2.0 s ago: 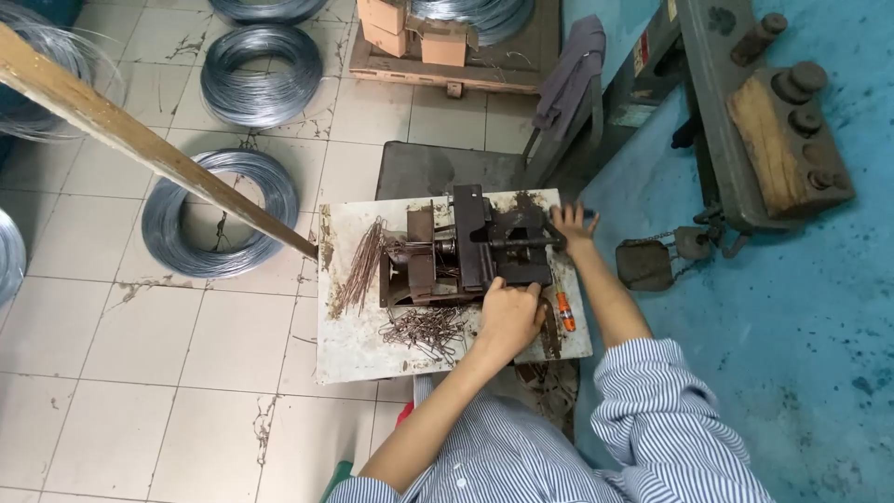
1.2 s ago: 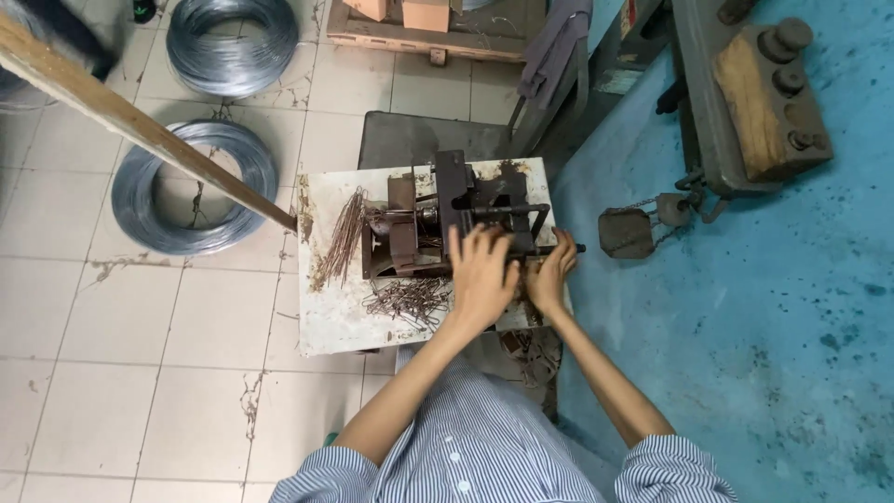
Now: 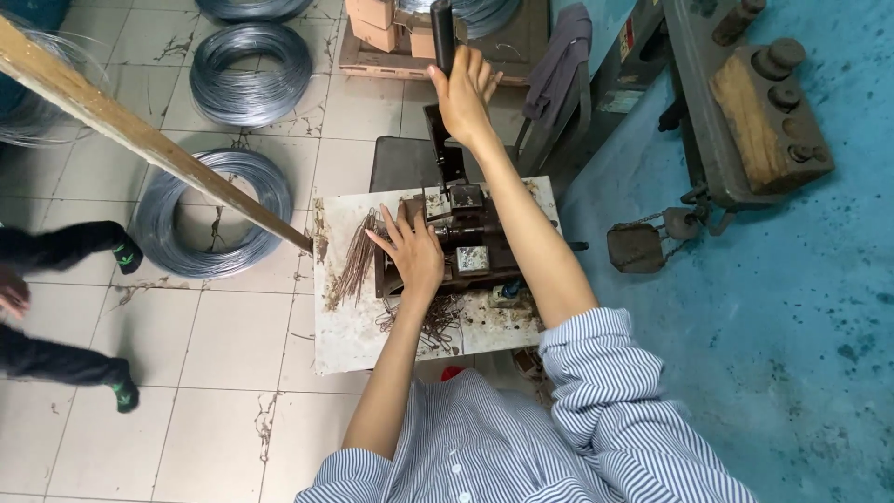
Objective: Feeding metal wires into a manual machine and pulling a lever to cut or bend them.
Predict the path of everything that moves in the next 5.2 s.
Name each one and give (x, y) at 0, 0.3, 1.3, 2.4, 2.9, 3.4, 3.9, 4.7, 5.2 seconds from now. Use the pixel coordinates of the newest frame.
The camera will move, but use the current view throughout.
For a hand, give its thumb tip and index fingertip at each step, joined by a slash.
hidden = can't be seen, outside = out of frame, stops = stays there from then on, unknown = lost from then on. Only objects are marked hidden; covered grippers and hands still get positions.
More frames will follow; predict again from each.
bent copper-colored wire piece: hidden hidden hidden hidden hidden hidden (362, 248) (341, 224) (415, 237)
bent copper-colored wire piece: hidden hidden hidden hidden hidden hidden hidden (355, 229) (436, 218)
left hand: (428, 226)/(420, 214) (427, 226)/(418, 209) (428, 225)/(430, 201) (426, 225)/(410, 200) (357, 290)/(345, 283) (362, 264)/(353, 260) (358, 259)/(360, 258) (342, 241)/(346, 234) (418, 250)/(417, 242)
right hand: (434, 65)/(455, 48) (429, 60)/(445, 48) (550, 205)/(544, 224) (475, 215)/(474, 212) (360, 307)/(365, 282) (369, 300)/(375, 278) (374, 295)/(374, 283) (355, 248)/(352, 224) (443, 213)/(436, 204)

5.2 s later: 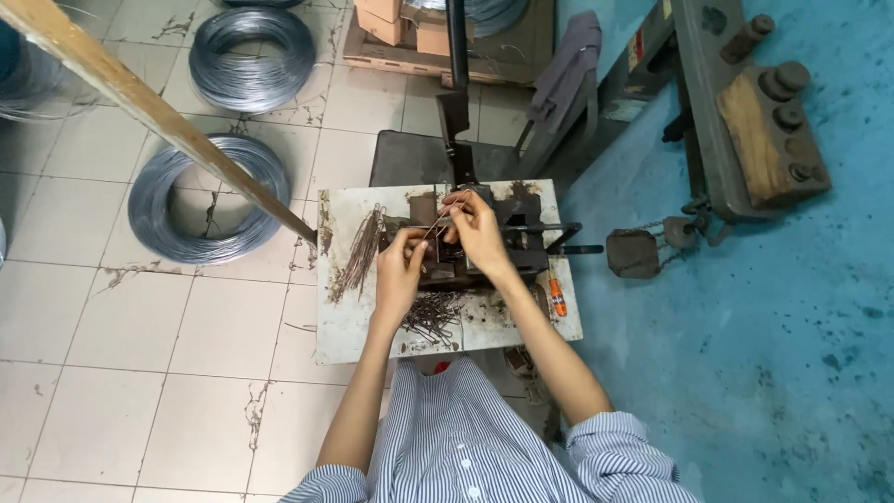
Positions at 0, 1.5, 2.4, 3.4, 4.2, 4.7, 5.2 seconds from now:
bent copper-colored wire piece: (423, 232) (447, 225) hidden hidden hidden hidden hidden
bent copper-colored wire piece: (446, 214) (511, 201) (440, 222) (453, 231) (447, 244) (440, 244) (439, 244)
left hand: (426, 245)/(426, 237) (479, 276)/(462, 231) (445, 251)/(431, 222) (444, 250)/(429, 221) (434, 242)/(431, 224) (435, 244)/(429, 223) (442, 245)/(428, 221)
right hand: (453, 209)/(446, 200) (516, 188)/(509, 188) (446, 235)/(442, 216) (472, 233)/(476, 232) (451, 266)/(449, 254) (436, 282)/(440, 259) (437, 287)/(437, 264)

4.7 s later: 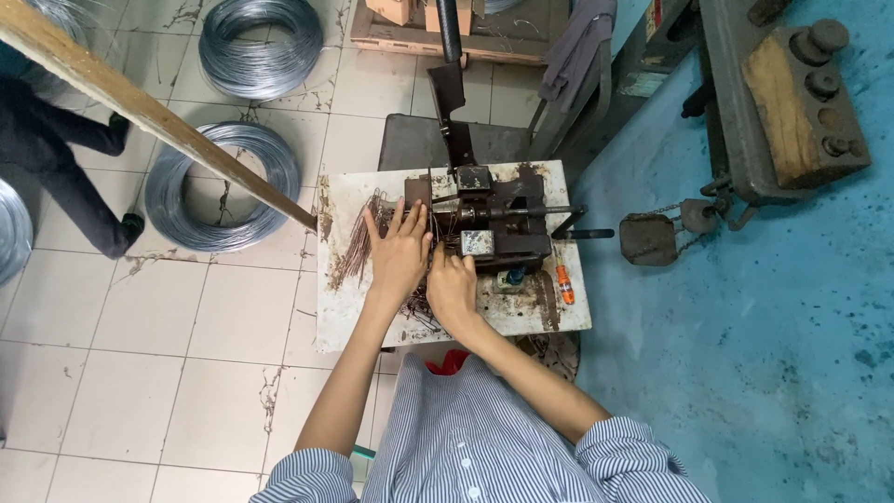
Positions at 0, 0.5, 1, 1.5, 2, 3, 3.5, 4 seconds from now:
left hand: (431, 232)/(426, 210) (439, 233)/(425, 208) (445, 242)/(425, 209) (439, 247)/(434, 208) (442, 247)/(443, 215) stops
right hand: (435, 271)/(439, 247) (435, 277)/(436, 252) (435, 290)/(437, 267) (553, 220)/(564, 210) (572, 198)/(577, 205) stops

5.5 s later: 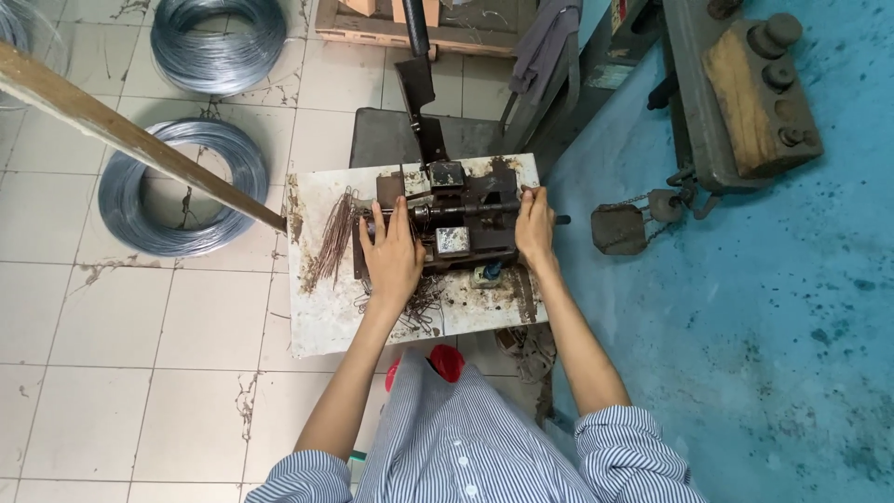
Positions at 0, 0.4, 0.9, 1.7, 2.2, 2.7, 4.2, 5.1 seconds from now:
black clamp lever: (420, 53) (420, 53) (420, 53) (420, 53) (420, 53) (420, 53) (420, 53) (442, 84)
black crank handle: (538, 211) (540, 210) (536, 211) (536, 162) (529, 172) (540, 210) (545, 215) (545, 215)
left hand: (416, 247)/(402, 198) (417, 244)/(402, 196) (418, 246)/(402, 198) (418, 250)/(403, 203) (418, 247)/(404, 202) (420, 247)/(405, 203) (407, 153)/(395, 131) (474, 44)/(473, 60)
right hand: (531, 192)/(525, 193) (525, 191)/(528, 191) (527, 190)/(545, 207) (530, 184)/(541, 176) (531, 181)/(534, 178) (539, 194)/(539, 210) (511, 179)/(523, 162) (498, 185)/(507, 173)

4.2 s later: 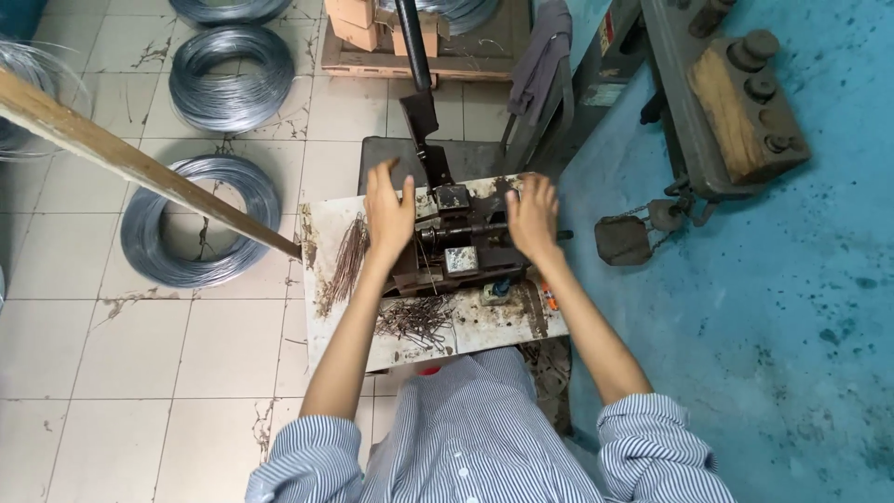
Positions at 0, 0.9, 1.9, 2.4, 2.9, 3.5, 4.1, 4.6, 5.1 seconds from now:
black clamp lever: (423, 88) (439, 114) (467, 259) (464, 255) (467, 257) (465, 255) (462, 249) stops
black crank handle: (548, 232) (548, 232) (541, 228) (532, 242) (540, 259) (547, 216) (543, 184) (530, 222) (538, 259)
left hand: (409, 178)/(397, 158) (466, 77)/(466, 91) (508, 331)/(500, 324) (528, 340)/(505, 319) (509, 336)/(499, 325) (513, 335)/(499, 326) (529, 304)/(525, 274) (529, 305)/(523, 277) (526, 301)/(517, 278)
right hand: (510, 196)/(520, 180) (498, 203)/(506, 191) (535, 201)/(529, 197) (549, 270)/(544, 250) (548, 309)/(560, 303) (607, 223)/(591, 190) (570, 148)/(576, 112) (527, 225)/(523, 209) (550, 310)/(547, 295)

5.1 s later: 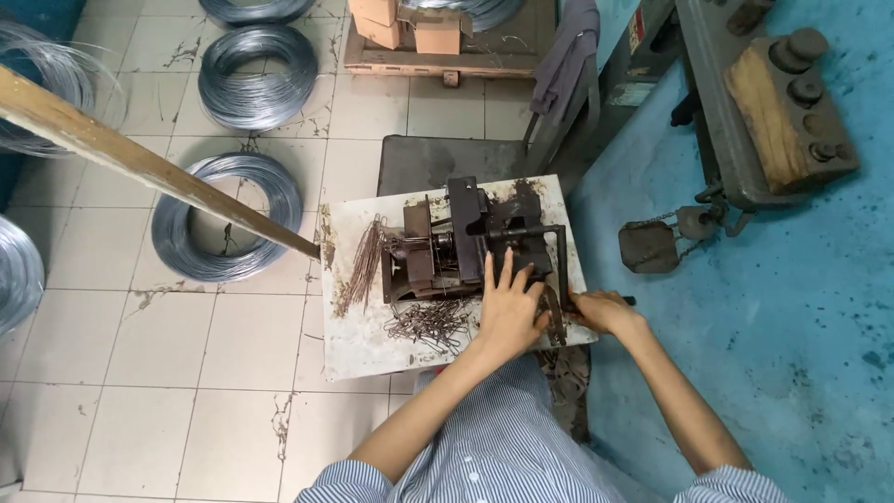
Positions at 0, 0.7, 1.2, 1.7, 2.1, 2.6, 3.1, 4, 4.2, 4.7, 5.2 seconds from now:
black crank handle: (563, 265) (574, 188) (554, 214) (554, 243) (565, 264) (589, 216) (567, 177) (562, 227) (558, 240) (574, 267) (591, 213)
right hand: (573, 319)/(570, 303) (612, 143)/(606, 130) (554, 190)/(553, 177) (549, 271)/(554, 253) (582, 315)/(581, 312) (633, 228)/(624, 214) (575, 162)/(587, 113) (558, 250)/(552, 221) (563, 277)/(556, 250) (594, 319)/(594, 312) (637, 221)/(628, 207)

